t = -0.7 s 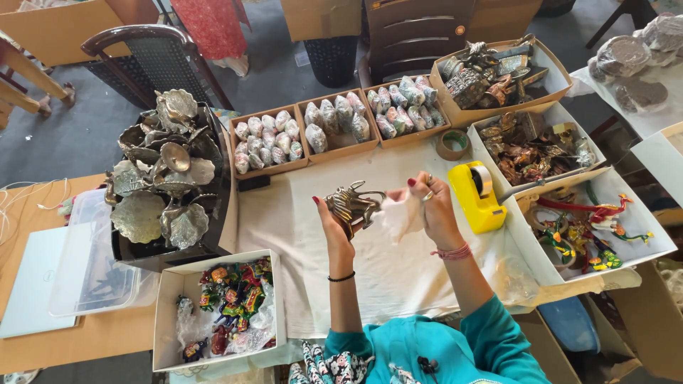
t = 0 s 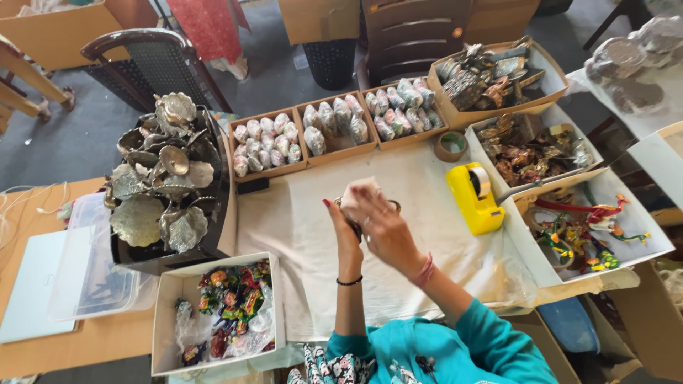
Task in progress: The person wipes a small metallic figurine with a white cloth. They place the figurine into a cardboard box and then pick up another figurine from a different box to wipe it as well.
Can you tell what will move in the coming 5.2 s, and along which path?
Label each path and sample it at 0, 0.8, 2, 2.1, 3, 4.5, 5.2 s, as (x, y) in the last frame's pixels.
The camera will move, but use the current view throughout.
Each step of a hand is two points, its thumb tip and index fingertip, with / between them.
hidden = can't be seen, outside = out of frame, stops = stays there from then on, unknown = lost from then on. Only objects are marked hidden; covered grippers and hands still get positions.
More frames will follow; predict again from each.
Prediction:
white wiping cloth: (360, 195) (363, 210) (349, 192) (348, 192) (363, 201) (382, 207) (380, 205)
right hand: (368, 224)/(350, 204) (372, 231)/(353, 222) (355, 214)/(342, 205) (359, 201)/(346, 188) (353, 225)/(341, 211) (385, 211)/(388, 206) (381, 215)/(386, 211)

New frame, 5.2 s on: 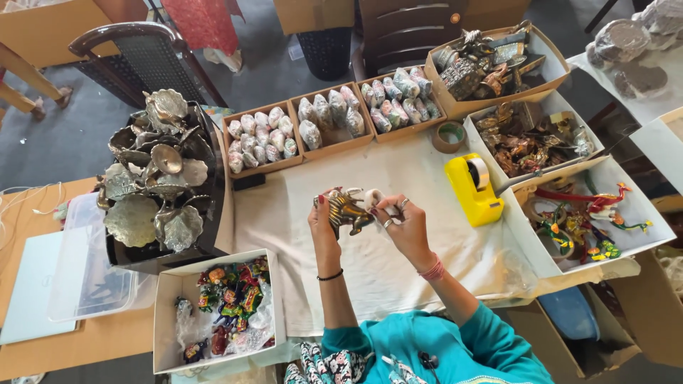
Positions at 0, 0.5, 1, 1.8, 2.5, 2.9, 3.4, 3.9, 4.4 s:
small metallic figurine: (348, 211) (354, 215) (344, 202) (349, 206) (347, 208) (342, 214) (336, 210) (333, 210) (348, 205)
white wiping cloth: (375, 201) (375, 205) (364, 193) (367, 189) (354, 192) (350, 191) (359, 192) (361, 191) (368, 218)
left hand: (321, 198)/(335, 189) (331, 200)/(345, 193) (326, 204)/(335, 189) (311, 201)/(336, 183) (320, 203)/(350, 183) (316, 204)/(337, 188) (307, 211)/(337, 187) (301, 216)/(331, 193) (325, 206)/(341, 196)
right hand: (376, 210)/(381, 207) (376, 208)/(381, 206) (367, 230)/(351, 206) (367, 222)/(367, 196) (356, 221)/(355, 195) (340, 237)/(343, 196) (361, 219)/(362, 189) (352, 226)/(364, 184) (359, 227)/(366, 226)

